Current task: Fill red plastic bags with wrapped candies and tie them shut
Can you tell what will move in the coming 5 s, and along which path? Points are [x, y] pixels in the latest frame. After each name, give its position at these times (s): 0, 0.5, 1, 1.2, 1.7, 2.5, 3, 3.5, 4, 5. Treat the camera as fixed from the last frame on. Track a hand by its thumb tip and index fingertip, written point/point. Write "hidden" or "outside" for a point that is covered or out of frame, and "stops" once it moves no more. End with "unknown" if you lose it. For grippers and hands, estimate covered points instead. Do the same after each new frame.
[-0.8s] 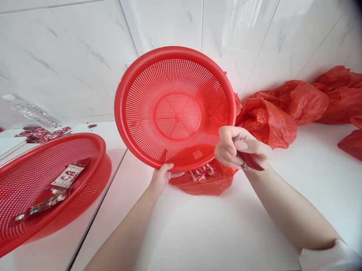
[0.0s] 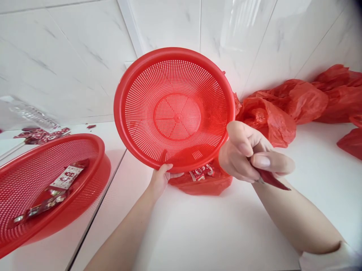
red plastic colander basket: [175, 111] [176, 111] [177, 111] [177, 111] [175, 111] [156, 87] [213, 26] [174, 36] hidden [4, 207]
red plastic colander basket: [44, 190] [44, 190] [44, 190] [44, 190] [44, 190] [44, 190] outside [103, 154] [138, 129] [138, 129]
small red wrapped candy: [271, 178] [274, 182] [273, 185] [277, 183] [265, 185] hidden hidden hidden hidden hidden
square white and red candy packet: [66, 178] [66, 178] [66, 178] [66, 178] [66, 178] [66, 178] [53, 185] [117, 148] [157, 126] [157, 126]
left hand: [173, 163]/[172, 149] [174, 163]/[172, 149] [174, 163]/[173, 150] [174, 163]/[174, 150] [173, 163]/[172, 150] [139, 152]/[148, 147] [109, 154]/[100, 147] [153, 159]/[158, 148] [154, 150]/[159, 147] [158, 162]/[155, 170]
right hand: [253, 162]/[249, 157] [255, 170]/[252, 157] [256, 175]/[254, 160] [260, 174]/[255, 160] [233, 175]/[235, 165] [212, 122]/[206, 123] [268, 91]/[253, 91] [253, 102]/[240, 106] [117, 231]/[120, 230] [151, 183]/[145, 179]

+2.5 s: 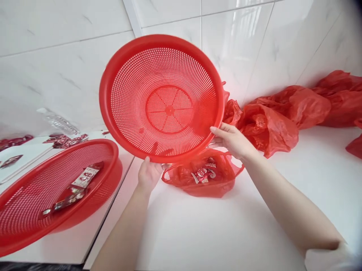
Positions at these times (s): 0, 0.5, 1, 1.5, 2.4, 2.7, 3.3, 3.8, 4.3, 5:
red plastic colander basket: [164, 101] [205, 60] [177, 71] [5, 243] [51, 193] stops
red plastic colander basket: [59, 194] [43, 199] [124, 154] [150, 134] stops
red plastic bag with candies: [203, 175] [203, 175] [203, 175] [203, 175] [203, 175] [200, 180] [226, 187] [206, 188] hidden [191, 192]
square white and red candy packet: [85, 177] [83, 179] [131, 151] [164, 131] stops
left hand: [149, 154]/[157, 150] [124, 156]/[117, 150] [161, 160]/[165, 151] [161, 153]/[166, 150] [165, 164]/[162, 171] [170, 178]/[155, 182] [146, 120]/[140, 139] [192, 136]/[199, 125] [222, 151]/[228, 151] [198, 131]/[210, 133]
right hand: [211, 128]/[207, 129] [256, 102]/[245, 101] [243, 111]/[234, 114] [135, 210]/[135, 214] [159, 180]/[154, 178] [236, 162]/[233, 145] [285, 94]/[299, 72] [227, 149]/[220, 130] [219, 161]/[202, 139] [225, 164]/[222, 169]

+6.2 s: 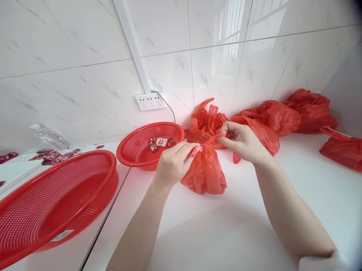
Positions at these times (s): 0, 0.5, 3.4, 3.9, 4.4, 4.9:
red plastic bag with candies: [205, 170] [203, 166] [322, 158] stops
red plastic bag: hidden hidden hidden hidden [205, 124] [207, 133]
red bag stuffed with bags: [208, 124] [208, 124] [208, 124] [207, 126] [215, 144] [214, 152]
left hand: [194, 151]/[199, 153] [174, 140]/[171, 155] unknown
right hand: [217, 139]/[226, 140] [240, 139]/[250, 139] [229, 140]/[230, 141] [211, 128]/[209, 123] [214, 126]/[211, 131] [221, 140]/[218, 138]

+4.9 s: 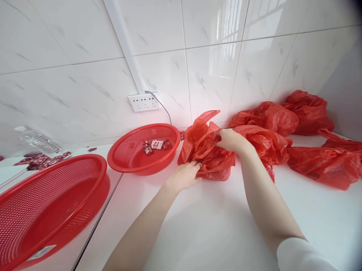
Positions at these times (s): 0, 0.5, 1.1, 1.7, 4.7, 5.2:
red plastic bag: [203, 137] [193, 138] [167, 130] [171, 187] [197, 175] [197, 175]
red bag stuffed with bags: [209, 158] [208, 163] [209, 152] [211, 136] stops
left hand: [202, 178]/[203, 171] [202, 157]/[197, 148] [148, 131]/[148, 122] [166, 158]/[173, 137] [191, 171]/[189, 172] [193, 172]/[191, 172]
right hand: [217, 144]/[214, 142] [209, 149]/[202, 153] unknown

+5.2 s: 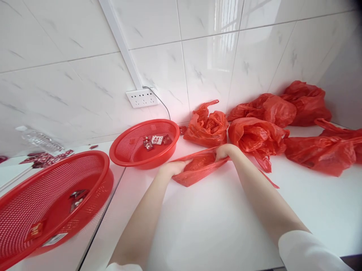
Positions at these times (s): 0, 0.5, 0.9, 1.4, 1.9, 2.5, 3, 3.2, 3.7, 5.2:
red plastic colander basket: [145, 143] [145, 143] [145, 143] [145, 143] [146, 134] [148, 124] [140, 119] [140, 120] [144, 122] [154, 127]
red plastic bag: [197, 167] [196, 168] [183, 173] [181, 173] [193, 171] [198, 177] [193, 178] [189, 174] [188, 173] [183, 177]
square white and red candy packet: [157, 140] [157, 140] [157, 140] [157, 140] [161, 134] [164, 145] [161, 143] [161, 144] [162, 145] [171, 151]
left hand: [192, 164]/[191, 165] [187, 179]/[193, 162] [169, 148]/[170, 137] [143, 157]/[156, 165] [149, 166]/[153, 161] [151, 168]/[159, 162] [150, 167]/[158, 162] [149, 167]/[155, 162] [154, 167]/[159, 162] [156, 169]/[159, 165]
right hand: [218, 168]/[217, 163] [212, 168]/[217, 166] [197, 163]/[193, 159] [197, 159]/[187, 148] [196, 167]/[195, 156] [199, 156]/[205, 164] [196, 160]/[185, 161] [195, 159]/[185, 160] [191, 152]/[189, 156] [197, 161]/[188, 159]

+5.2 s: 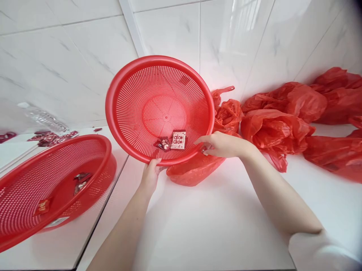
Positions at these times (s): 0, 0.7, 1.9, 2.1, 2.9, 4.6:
red plastic colander basket: [161, 111] [173, 105] [180, 108] [180, 108] [182, 108] [155, 99]
red plastic bag: [195, 170] [195, 170] [195, 170] [195, 170] [195, 170] [206, 166]
square white and red candy packet: [178, 140] [180, 139] [178, 141] [178, 141] [181, 143] [214, 163]
left hand: [161, 158]/[164, 154] [175, 162]/[175, 149] [175, 164]/[173, 151] [175, 164]/[174, 151] [176, 164]/[175, 152] [166, 158]/[165, 146]
right hand: [207, 153]/[197, 150] [183, 144]/[185, 134] [181, 154]/[181, 141] [182, 154]/[181, 142] [183, 151]/[183, 146] [216, 134]/[212, 138]

